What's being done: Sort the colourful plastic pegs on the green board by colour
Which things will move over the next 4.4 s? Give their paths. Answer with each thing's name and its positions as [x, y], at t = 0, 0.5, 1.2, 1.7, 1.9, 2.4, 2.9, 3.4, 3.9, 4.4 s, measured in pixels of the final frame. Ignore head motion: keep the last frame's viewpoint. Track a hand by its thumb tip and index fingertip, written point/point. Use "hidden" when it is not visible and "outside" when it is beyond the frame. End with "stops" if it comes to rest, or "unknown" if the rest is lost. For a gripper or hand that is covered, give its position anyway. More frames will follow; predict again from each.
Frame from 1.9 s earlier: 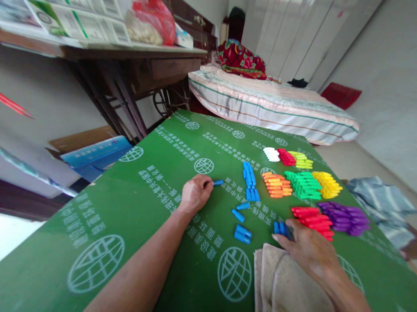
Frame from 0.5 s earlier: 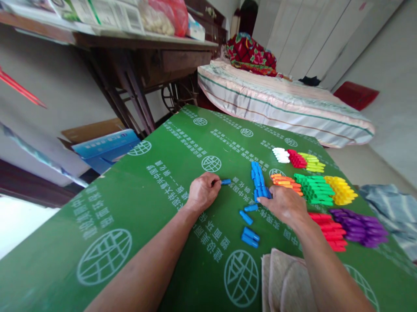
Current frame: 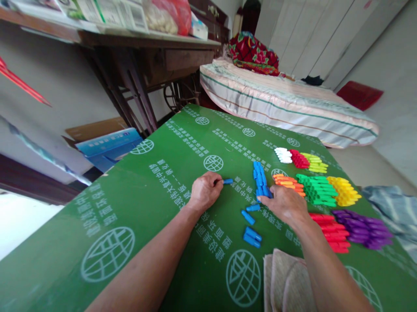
bunch of three blue pegs: [252, 237] [252, 237] [252, 237] [252, 237] [252, 237] [248, 239] [246, 235] [264, 162] [259, 162] [257, 162]
right hand: [260, 196]/[270, 201] [267, 198]/[274, 197] [256, 215]/[259, 213] [260, 216]/[256, 213] [257, 228]/[256, 227] [252, 246]/[250, 240] [251, 242]/[247, 236] [264, 168]/[264, 165] [262, 166]/[259, 162] [257, 167]/[257, 162]

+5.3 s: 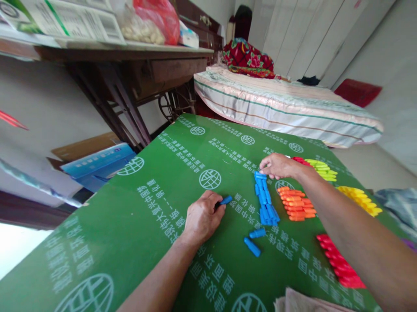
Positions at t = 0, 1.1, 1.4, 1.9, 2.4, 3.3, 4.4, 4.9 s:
blue peg: [225, 201] [236, 213] [263, 188] [263, 186] [265, 183] hidden hidden hidden
blue peg: [252, 247] [252, 247] [252, 247] [252, 247] [252, 247] [252, 246] [268, 200] hidden
left hand: [222, 205]/[222, 203] [234, 215]/[231, 217] stops
right hand: [260, 173]/[260, 174] [239, 215]/[240, 217] [264, 189]/[265, 195] [264, 186]/[268, 193] [266, 182]/[270, 189] [256, 249]/[258, 252] [267, 195]/[272, 202] [263, 214]/[268, 221]

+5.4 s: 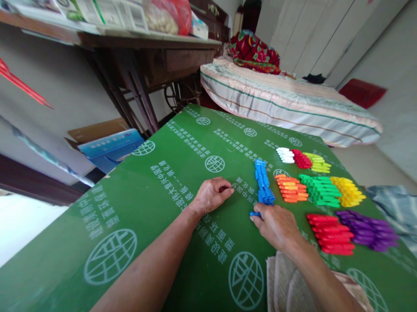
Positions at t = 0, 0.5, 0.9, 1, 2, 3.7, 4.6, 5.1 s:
blue peg: [255, 214] [270, 182] [262, 159] [261, 159] [260, 161] hidden hidden hidden
left hand: [233, 191]/[232, 193] [233, 190]/[232, 193] [232, 190]/[232, 193] [232, 190]/[232, 193] [232, 190]/[231, 193] [221, 225]/[227, 209] stops
right hand: [254, 215]/[257, 217] [268, 184]/[271, 191] [262, 161]/[264, 162] [261, 162]/[263, 162] [263, 160]/[266, 163] [260, 294]/[254, 297] [261, 295]/[252, 293] [257, 289]/[250, 285]

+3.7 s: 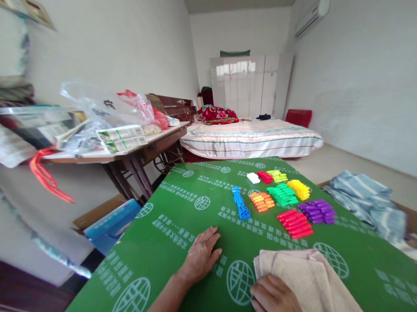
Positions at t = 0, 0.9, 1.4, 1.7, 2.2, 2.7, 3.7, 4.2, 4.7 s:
right hand: [257, 293]/[254, 299] [256, 292]/[252, 296] [255, 292]/[250, 291] [257, 292]/[251, 291] [258, 291]/[250, 292] [256, 292]/[252, 292] [262, 275]/[260, 284] [299, 244]/[292, 232] [307, 236]/[303, 216]

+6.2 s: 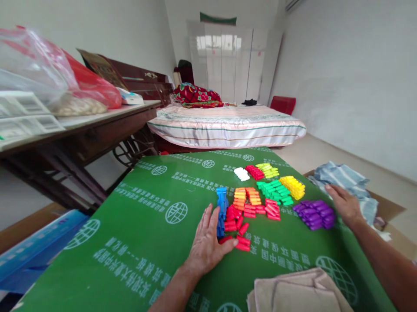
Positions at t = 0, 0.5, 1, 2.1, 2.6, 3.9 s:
pile of red pegs: [244, 222] [243, 226] [244, 244] [225, 268] [225, 268] [246, 264]
pile of purple pegs: [315, 214] [296, 216] [271, 219] [277, 227] hidden [267, 230]
pile of blue pegs: [222, 211] [223, 205] [212, 223] [187, 251] [187, 251] [190, 259]
pile of orange pegs: [247, 198] [247, 198] [230, 205] [210, 197] [191, 234] [191, 234]
pile of green pegs: [275, 192] [275, 192] [247, 207] [241, 238] stops
pile of yellow pegs: [293, 186] [281, 183] [252, 194] [225, 210] [214, 236] [214, 236]
left hand: [232, 241]/[218, 208] [236, 215]/[223, 194] [220, 198]/[214, 190] [214, 189]/[212, 195] [201, 218]/[200, 209] [195, 277]/[188, 237]
right hand: [327, 186]/[326, 187] [285, 184]/[281, 181] [252, 187]/[250, 183] [193, 223]/[196, 216] [205, 171]/[204, 167] [274, 236]/[260, 208]

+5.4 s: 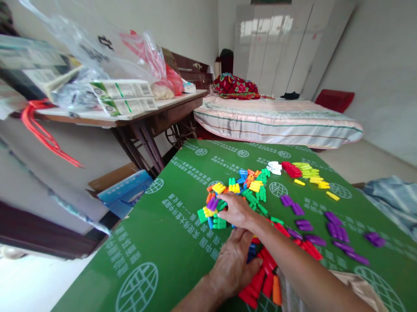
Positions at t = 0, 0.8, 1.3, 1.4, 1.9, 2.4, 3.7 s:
pile of red pegs: [267, 264] [267, 239] [260, 221] [263, 223] [265, 217] [257, 218] [236, 226]
pile of purple pegs: [319, 230] [319, 230] [319, 230] [319, 230] [339, 226] [290, 216] [205, 192]
pile of blue pegs: [252, 250] [234, 234] stops
pile of green pegs: [255, 199] [264, 198] [264, 198] [264, 198] [264, 198] [264, 198] [224, 197]
pile of yellow pegs: [218, 198] [240, 200] stops
left hand: [258, 265]/[260, 228] [266, 275]/[268, 244] [281, 292]/[281, 255] [281, 288]/[285, 258] [282, 259]/[281, 241] [289, 256]/[284, 235] unknown
right hand: [219, 214]/[214, 199] [277, 248]/[267, 215] [279, 217]/[274, 200] [302, 220]/[300, 202] [332, 231]/[334, 216] [280, 208]/[279, 195] [231, 187]/[229, 184]

